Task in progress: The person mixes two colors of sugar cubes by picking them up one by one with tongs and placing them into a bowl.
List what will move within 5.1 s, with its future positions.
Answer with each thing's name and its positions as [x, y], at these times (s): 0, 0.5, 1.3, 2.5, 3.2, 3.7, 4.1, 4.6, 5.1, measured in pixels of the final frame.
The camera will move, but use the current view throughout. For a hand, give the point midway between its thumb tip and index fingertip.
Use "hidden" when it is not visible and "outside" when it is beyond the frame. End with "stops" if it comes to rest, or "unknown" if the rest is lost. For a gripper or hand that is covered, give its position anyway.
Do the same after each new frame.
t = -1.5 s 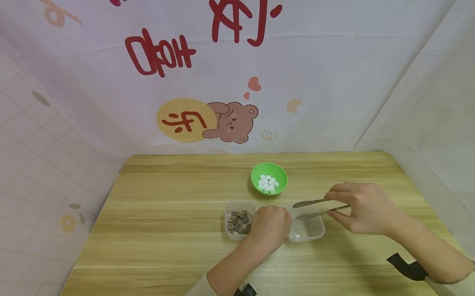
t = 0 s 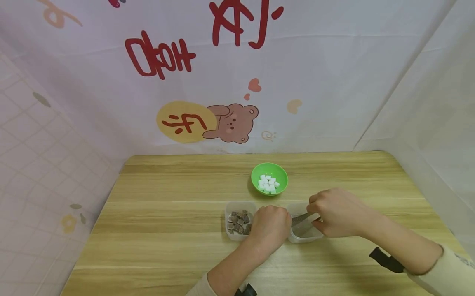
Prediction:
metal tongs: [307, 220] [307, 222] [307, 220] [308, 222] [324, 214] [316, 190] [301, 178] [302, 181] [322, 189]
white sugar cube: hidden hidden hidden [294, 231] [295, 216] [288, 187] [275, 174] hidden hidden
right hand: [321, 223] [323, 225] [321, 223] [323, 226] [330, 216] [321, 193] [307, 182] [306, 184] [327, 191]

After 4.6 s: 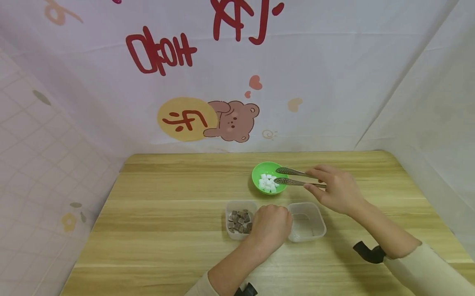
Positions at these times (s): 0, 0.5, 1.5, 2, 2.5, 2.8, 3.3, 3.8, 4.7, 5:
metal tongs: [303, 178] [324, 187] [327, 212] [317, 218] [311, 222] [310, 222] [321, 215] [328, 206] [311, 181] [304, 177]
white sugar cube: hidden hidden hidden hidden hidden hidden [296, 220] [300, 206] [284, 175] [278, 173]
left hand: [285, 222] [286, 222] [286, 222] [286, 221] [286, 221] [286, 221] [286, 221] [285, 219] [278, 202] [259, 197]
right hand: [308, 181] [329, 188] [332, 213] [326, 220] [321, 223] [319, 224] [327, 218] [336, 208] [318, 184] [311, 181]

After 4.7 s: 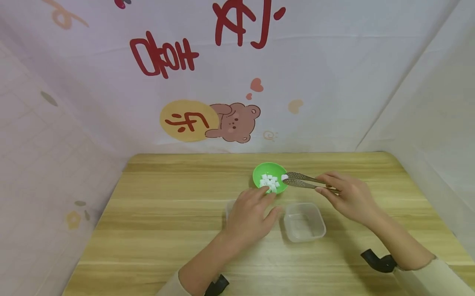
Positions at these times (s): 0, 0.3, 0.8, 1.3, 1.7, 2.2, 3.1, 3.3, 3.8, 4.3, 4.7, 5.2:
metal tongs: [311, 183] [304, 179] [298, 178] [297, 179] [291, 186] [280, 192] [263, 206] [257, 209] [251, 212] [252, 212] [259, 208] [284, 172]
left hand: [278, 203] [260, 198] [231, 197] [226, 205] [225, 207] [223, 213] stops
right hand: [317, 186] [311, 183] [304, 182] [304, 181] [296, 187] [284, 194] [271, 213] [268, 214] [267, 215] [263, 215] [267, 212] [290, 179]

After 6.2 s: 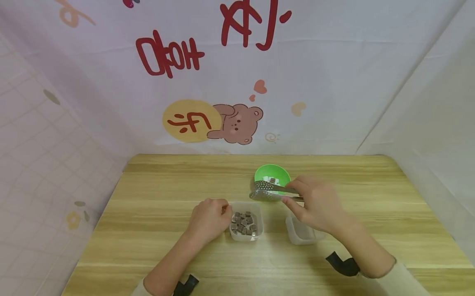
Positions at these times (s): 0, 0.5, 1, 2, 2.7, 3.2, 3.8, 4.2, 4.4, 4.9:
metal tongs: [279, 192] [266, 206] [255, 210] [248, 212] [259, 203] [287, 174] [293, 180] [285, 188] [277, 195] [262, 209]
brown sugar cube: hidden hidden hidden hidden [241, 208] [265, 173] [264, 182] stops
right hand: [287, 196] [272, 210] [267, 215] [267, 212] [270, 205] [295, 180] [302, 185] [290, 193] [283, 198] [270, 211]

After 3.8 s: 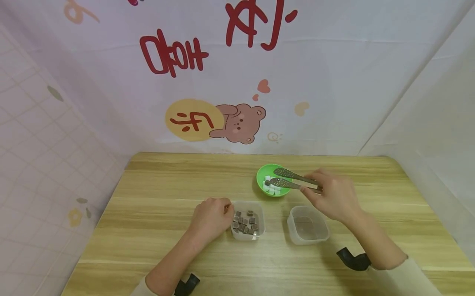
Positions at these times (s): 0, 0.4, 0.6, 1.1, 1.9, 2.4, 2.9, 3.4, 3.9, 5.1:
metal tongs: [296, 181] [288, 189] [280, 196] [265, 209] [254, 215] [254, 215] [258, 211] [287, 181] [301, 178] [265, 208]
brown sugar cube: hidden hidden hidden hidden hidden hidden [239, 215] [264, 179] [270, 178] [270, 178]
right hand: [305, 185] [293, 194] [286, 199] [273, 212] [267, 218] [267, 219] [271, 215] [296, 187] [309, 185] [275, 213]

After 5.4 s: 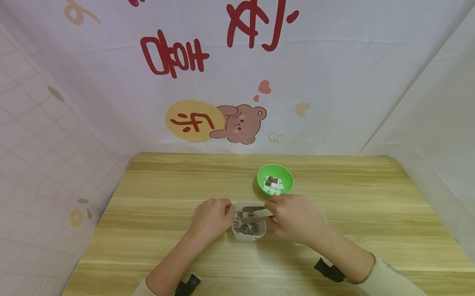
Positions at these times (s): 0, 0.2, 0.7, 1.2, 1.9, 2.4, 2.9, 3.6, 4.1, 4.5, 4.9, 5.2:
metal tongs: [261, 214] [259, 214] [255, 217] [255, 218] [282, 184] [304, 177] [296, 182] [275, 203] [259, 213] [252, 214] stops
brown sugar cube: hidden hidden hidden hidden [259, 182] [283, 182] stops
right hand: [275, 220] [274, 220] [272, 219] [270, 220] [289, 189] [310, 180] [306, 187] [281, 206] [271, 218] [268, 215] stops

